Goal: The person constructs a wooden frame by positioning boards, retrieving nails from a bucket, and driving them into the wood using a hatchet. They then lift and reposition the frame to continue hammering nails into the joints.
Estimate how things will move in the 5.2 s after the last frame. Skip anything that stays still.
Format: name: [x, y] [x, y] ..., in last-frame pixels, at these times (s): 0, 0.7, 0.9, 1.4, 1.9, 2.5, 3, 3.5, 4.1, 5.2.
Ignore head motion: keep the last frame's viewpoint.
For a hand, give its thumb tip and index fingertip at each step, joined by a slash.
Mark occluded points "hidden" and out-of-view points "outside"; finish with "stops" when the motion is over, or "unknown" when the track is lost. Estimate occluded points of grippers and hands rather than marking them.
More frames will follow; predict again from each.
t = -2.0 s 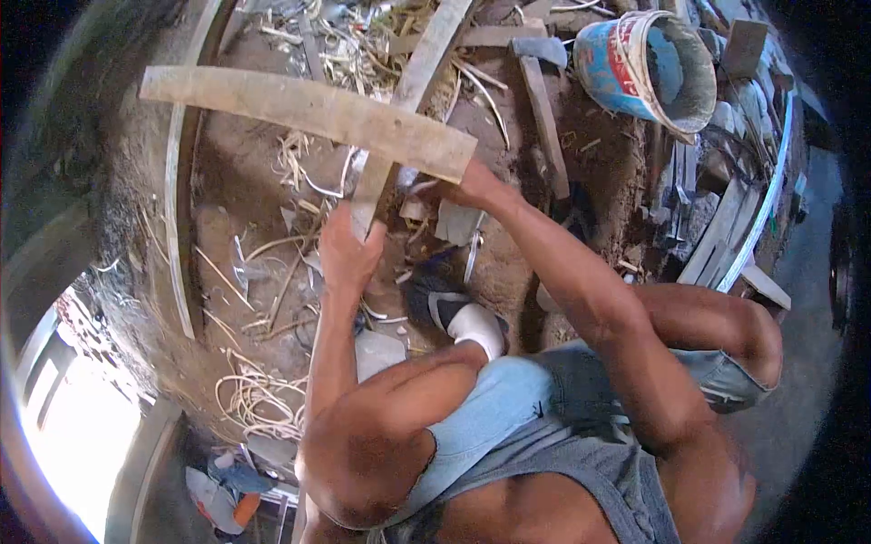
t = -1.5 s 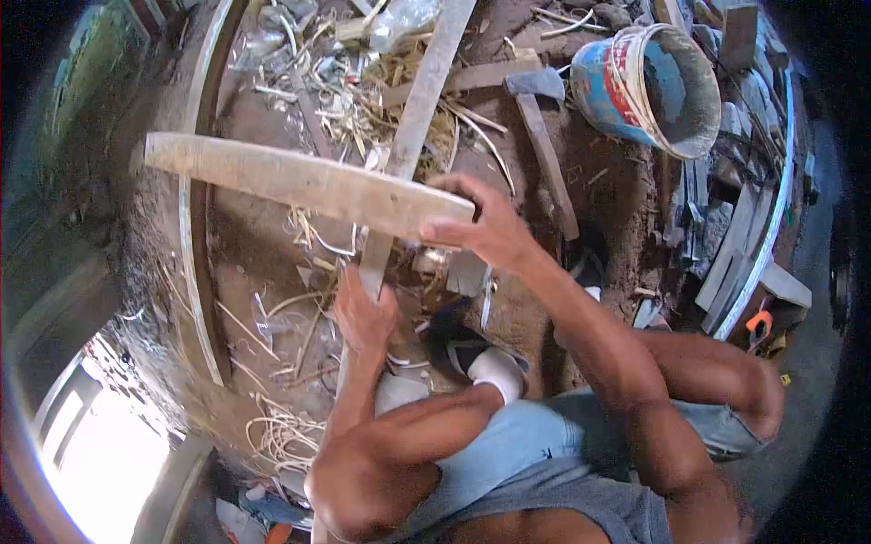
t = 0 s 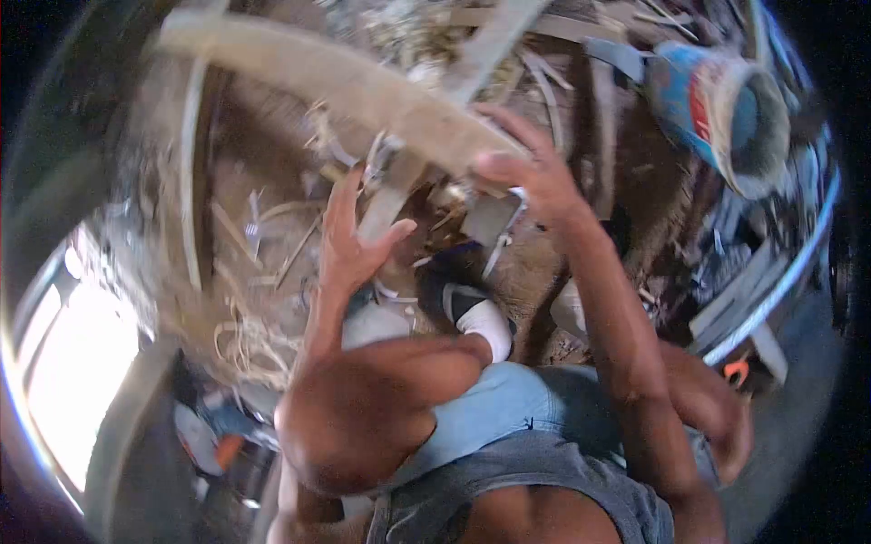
short wide wooden board: [340, 84] [398, 19] [408, 24] [381, 35] [409, 57] [338, 80] [344, 81] [336, 80] [330, 78] [320, 63]
small blue flat piece: hidden [362, 300] [362, 300] [371, 296] [420, 322] [418, 308] stops
left hand: [398, 211]/[364, 164] [369, 319]/[330, 342] [379, 340]/[328, 357] [363, 282]/[371, 284] [420, 344]/[402, 349] [415, 170]/[394, 143] [412, 168]/[394, 142] [416, 174]/[395, 144] [429, 177]/[404, 127] [397, 169]/[418, 124]
right hand: [482, 158]/[477, 114] [531, 137]/[528, 100] [531, 129]/[530, 96] [509, 126]/[505, 106] [527, 132]/[519, 111] [474, 169]/[472, 124] [482, 155]/[469, 118] [474, 150]/[477, 111] [639, 143]/[644, 113] [755, 135]/[748, 124]

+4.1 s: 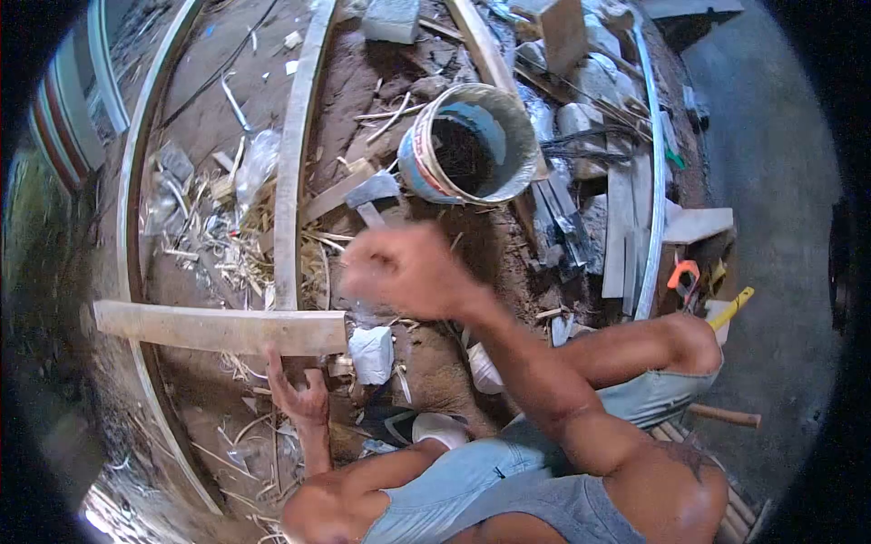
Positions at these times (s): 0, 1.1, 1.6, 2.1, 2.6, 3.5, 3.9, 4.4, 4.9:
short wide wooden board: [218, 329] [200, 320] stops
hatchet with wooden handle: [373, 218] [373, 218] [373, 218] [380, 248] [383, 247] [302, 347] stops
thin metal nail: hidden [469, 147] [345, 312] [265, 344] [271, 328] [275, 332] stops
left hand: [306, 364]/[268, 345] [280, 372]/[271, 342] [279, 354]/[275, 332] [244, 340]/[244, 333] [261, 330]/[256, 318] [269, 336]/[259, 324] [267, 343]/[261, 323] [222, 293]/[214, 289] [233, 298]/[231, 304]
right hand: [355, 281]/[360, 251] [476, 149]/[470, 146] [346, 317]/[346, 285] [392, 273]/[392, 246] [390, 278]/[397, 272] [337, 385]/[344, 357] [340, 378]/[352, 352] [353, 392]/[359, 357] [347, 385]/[354, 356]

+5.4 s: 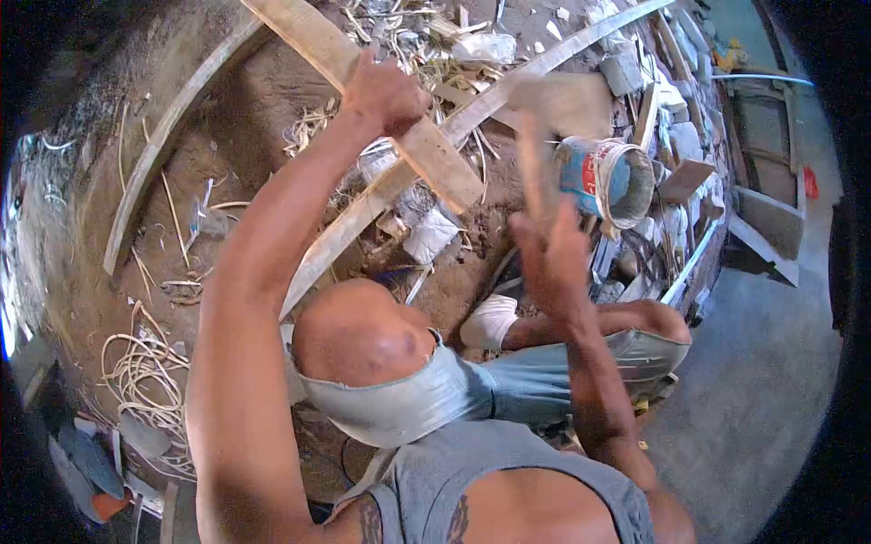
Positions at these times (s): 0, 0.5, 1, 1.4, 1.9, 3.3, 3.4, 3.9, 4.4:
hatchet with wooden handle: [538, 156] [519, 142] [529, 170] [520, 178] [510, 187] stops
thin metal nail: hidden hidden hidden hidden hidden [662, 178] [637, 166] [474, 132] [452, 136]
left hand: [418, 97]/[401, 98] [424, 81]/[421, 72] [414, 83]/[410, 84] [386, 102]/[378, 100] [421, 86]/[414, 86] [421, 87]/[415, 86] [421, 84]/[420, 78] [448, 138]/[461, 126] [441, 131]/[443, 125]
right hand: [522, 225]/[546, 212] [499, 204]/[500, 179] [507, 184]/[510, 190] [558, 181]/[557, 176] [610, 188]/[608, 180] [654, 181]/[644, 175] [637, 172]/[627, 168] [460, 150]/[466, 136] [497, 150]/[502, 141]

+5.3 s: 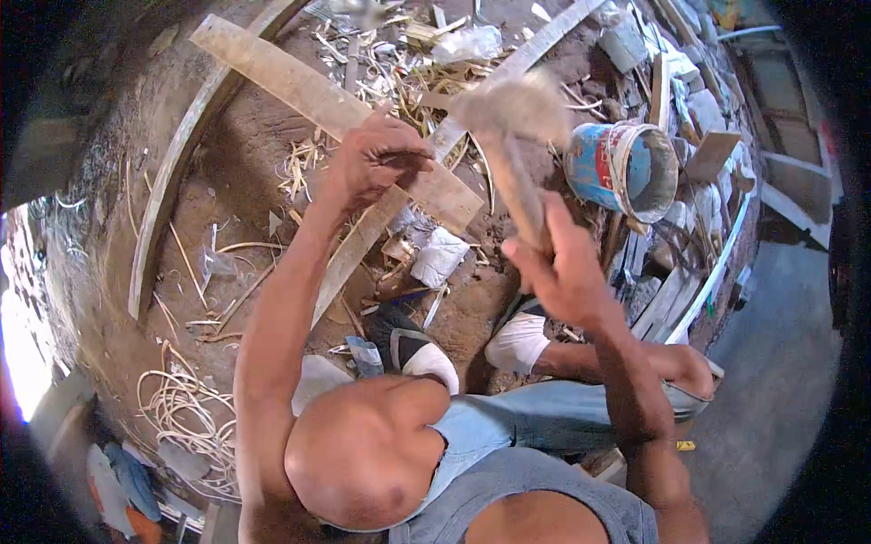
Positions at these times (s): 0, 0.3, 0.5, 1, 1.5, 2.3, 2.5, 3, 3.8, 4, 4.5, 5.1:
hatchet with wooden handle: [513, 180] [484, 199] [496, 201] [482, 206] [491, 200] [513, 201] [524, 203] [661, 169] [709, 161] [507, 211] [500, 165] [511, 170]
left hand: [410, 169]/[423, 147] [404, 176]/[424, 147] [407, 177]/[425, 150] [401, 162]/[416, 137] [414, 173]/[428, 152] [413, 172]/[422, 149] [327, 99]/[260, 117] [367, 93]/[329, 106] [365, 90]/[329, 105] [366, 87]/[326, 104] [426, 230]/[373, 206] [443, 209]/[385, 183]
right hand: [515, 242]/[527, 196] [488, 262]/[508, 227] [488, 248]/[516, 214] [491, 251]/[509, 226] [495, 254]/[522, 232] [512, 249]/[536, 228] [518, 263]/[543, 217] [531, 242]/[556, 217] [549, 224]/[565, 202] [519, 256]/[541, 238] [459, 202]/[484, 188] [490, 217]/[518, 197]

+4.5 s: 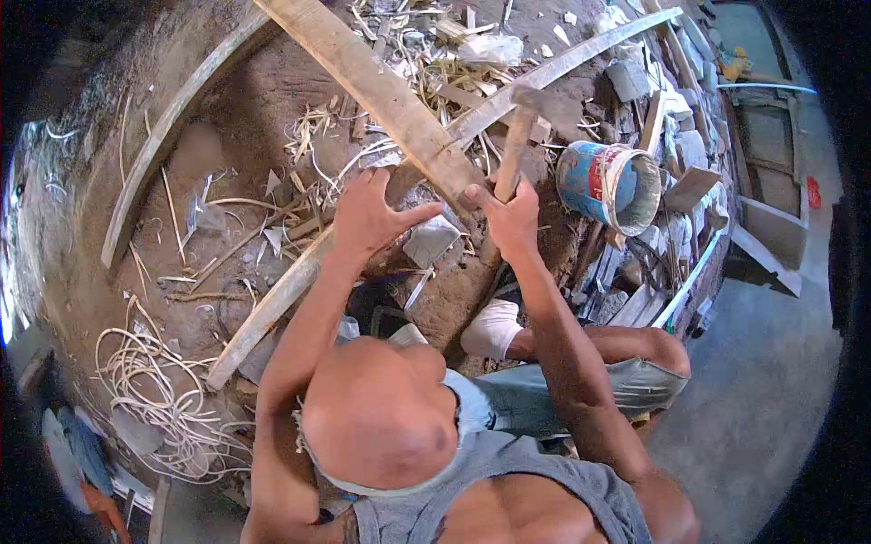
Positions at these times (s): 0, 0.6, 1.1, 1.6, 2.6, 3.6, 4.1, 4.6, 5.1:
hatchet with wooden handle: [512, 160] [525, 163] [638, 156] [548, 169] [557, 165] [743, 119] [769, 177] [483, 190] [529, 169]
left hand: [436, 208]/[384, 178] [456, 189]/[400, 158] [454, 187]/[397, 162] [456, 189]/[400, 165] [454, 191]/[400, 168] [455, 194]/[401, 171] [454, 193]/[396, 170] [452, 194]/[399, 170] [461, 201]/[407, 180]
right hand: [469, 187]/[492, 179] [507, 200]/[529, 188] [584, 211]/[584, 196] [521, 219]/[537, 211] [548, 221]/[565, 216] [614, 193]/[603, 200] [560, 204]/[550, 184] [525, 231]/[538, 220] [543, 226]/[549, 220]

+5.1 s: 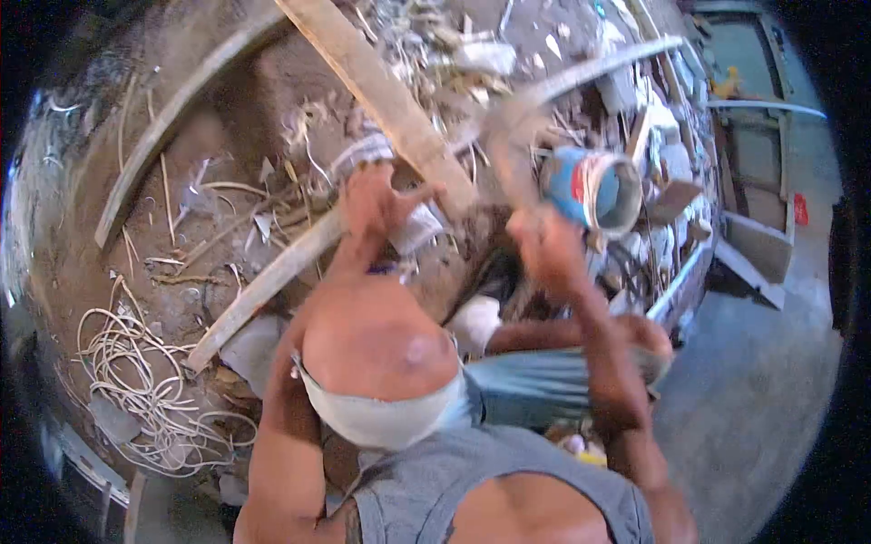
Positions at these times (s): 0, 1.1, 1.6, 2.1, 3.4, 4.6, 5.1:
hatchet with wooden handle: [514, 170] [760, 213] hidden hidden [497, 197] hidden hidden
short pale wooden plank: [637, 136] [637, 136] [637, 136] [637, 136] [637, 136] outside [641, 9]
left hand: [447, 194]/[397, 174] [390, 188]/[387, 176] [387, 185]/[387, 181] [393, 190]/[392, 179] [262, 219]/[263, 219] outside unknown
right hand: [525, 221]/[532, 217] [668, 195]/[669, 186] [614, 288]/[630, 267] [672, 244]/[676, 229] [660, 166]/[661, 173] [670, 41]/[673, 33] [673, 40]/[672, 44]

